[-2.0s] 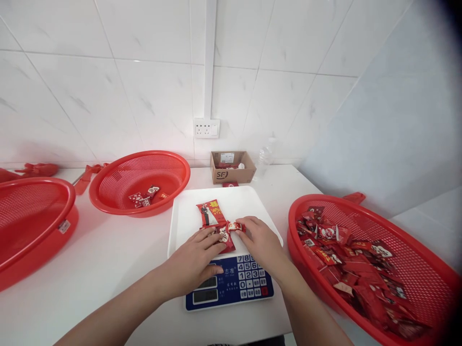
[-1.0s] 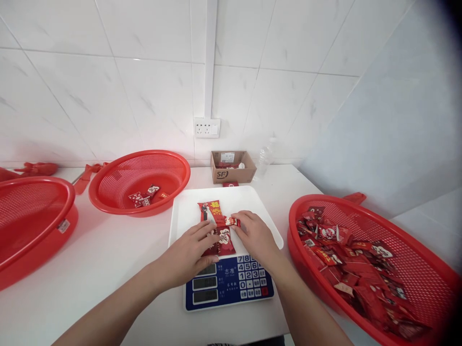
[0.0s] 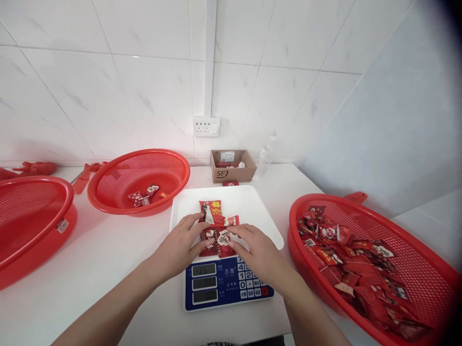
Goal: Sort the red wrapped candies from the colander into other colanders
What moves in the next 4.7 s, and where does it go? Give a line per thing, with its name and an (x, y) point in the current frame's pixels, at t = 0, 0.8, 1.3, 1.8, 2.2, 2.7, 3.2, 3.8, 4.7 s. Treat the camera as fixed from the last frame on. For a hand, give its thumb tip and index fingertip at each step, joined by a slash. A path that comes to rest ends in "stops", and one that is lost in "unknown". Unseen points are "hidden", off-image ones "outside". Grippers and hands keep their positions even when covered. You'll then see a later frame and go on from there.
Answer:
left hand: (206, 238)/(210, 227) (209, 236)/(214, 225) (208, 240)/(215, 229) (216, 254)/(223, 237) (216, 254)/(223, 239) (212, 248)/(221, 240) (224, 248)/(224, 234) (215, 246)/(223, 237) (216, 251)/(223, 233)
right hand: (231, 239)/(224, 230) (227, 250)/(218, 238) (228, 237)/(221, 231) (237, 227)/(229, 218) (239, 224)/(225, 220) (237, 222)/(224, 224) (235, 222)/(223, 223) (231, 222)/(222, 221) (232, 229)/(220, 220)

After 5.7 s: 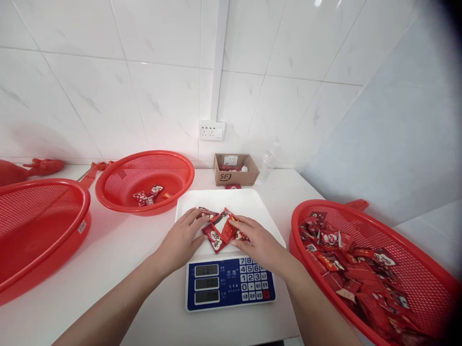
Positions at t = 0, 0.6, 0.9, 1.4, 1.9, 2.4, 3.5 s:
red and yellow snack packet: (226, 226) (222, 227) (223, 227) (224, 230) (222, 232) (223, 236) (221, 238)
small red and white candy: (240, 235) (239, 237) (240, 235) (235, 242) (229, 246) hidden hidden
dark red candy packet: (214, 237) (211, 239) (211, 239) (210, 238) hidden hidden (229, 219)
left hand: (203, 232)/(213, 220) (210, 241)/(215, 217) (211, 239)/(219, 216) (205, 235)/(219, 223) (205, 233)/(220, 223) (204, 227)/(224, 215) (211, 243)/(220, 229)
right hand: (234, 240)/(226, 219) (238, 241)/(226, 222) (239, 238)/(233, 231) (242, 243)/(233, 239) (235, 246)/(232, 246) (224, 243)/(215, 226) (228, 230)/(224, 224)

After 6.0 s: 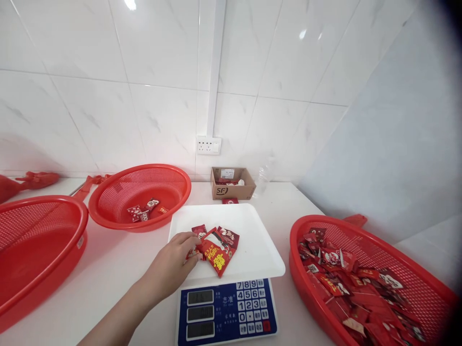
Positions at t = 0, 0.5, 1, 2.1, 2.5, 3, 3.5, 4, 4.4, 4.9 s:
dark red candy packet: (199, 232) (199, 232) (202, 230) (209, 232) (209, 231) (210, 232) (213, 231) (209, 232) (210, 231) (213, 232)
left hand: (195, 252)/(203, 245) (195, 251)/(202, 242) (197, 250)/(207, 235) (196, 254)/(207, 234) (198, 255)/(211, 232) (208, 252)/(212, 230) (207, 249)/(215, 230) (197, 258)/(201, 234) (195, 256)/(204, 234) (195, 247)/(205, 235)

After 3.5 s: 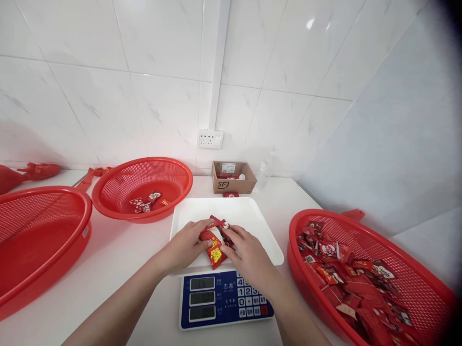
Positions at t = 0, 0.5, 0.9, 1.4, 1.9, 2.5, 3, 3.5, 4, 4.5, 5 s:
left hand: (209, 239)/(217, 221) (199, 247)/(203, 225) (197, 246)/(206, 225) (197, 237)/(207, 226) (199, 240)/(209, 225) (199, 237)/(207, 221) (198, 235)/(207, 219) (197, 234)/(205, 219) (201, 232)/(207, 220) (202, 235)/(210, 223) (204, 237)/(211, 223)
right hand: (223, 242)/(220, 228) (225, 225)/(214, 220) (223, 223)/(214, 221) (228, 239)/(221, 228) (222, 247)/(217, 232) (231, 244)/(222, 229) (230, 240)/(219, 226) (219, 234)/(214, 222) (232, 244)/(224, 225) (234, 236)/(221, 224) (231, 237)/(220, 229)

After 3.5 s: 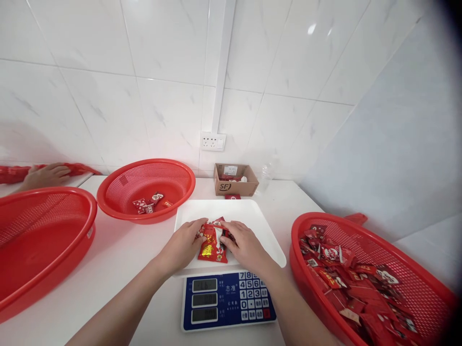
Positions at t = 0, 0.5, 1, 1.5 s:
right hand: (222, 236)/(217, 223) (235, 246)/(227, 227) (237, 238)/(224, 226) (234, 239)/(223, 231)

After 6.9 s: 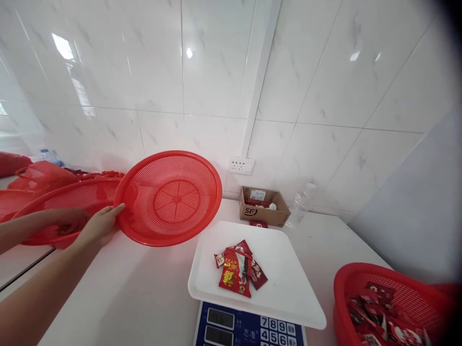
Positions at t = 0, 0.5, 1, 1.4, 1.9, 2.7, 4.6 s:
red and yellow snack packet: (236, 272) (236, 272) (236, 272) (238, 271) (237, 272) (190, 205) hidden
dark red candy packet: (256, 274) (256, 274) (256, 274) (253, 276) (251, 276) (199, 202) hidden
left hand: (130, 201)/(132, 201) (147, 222)/(151, 222) (219, 268)/(221, 251) (237, 280)/(246, 251) (241, 288)/(247, 247) (193, 209)/(190, 188) unknown

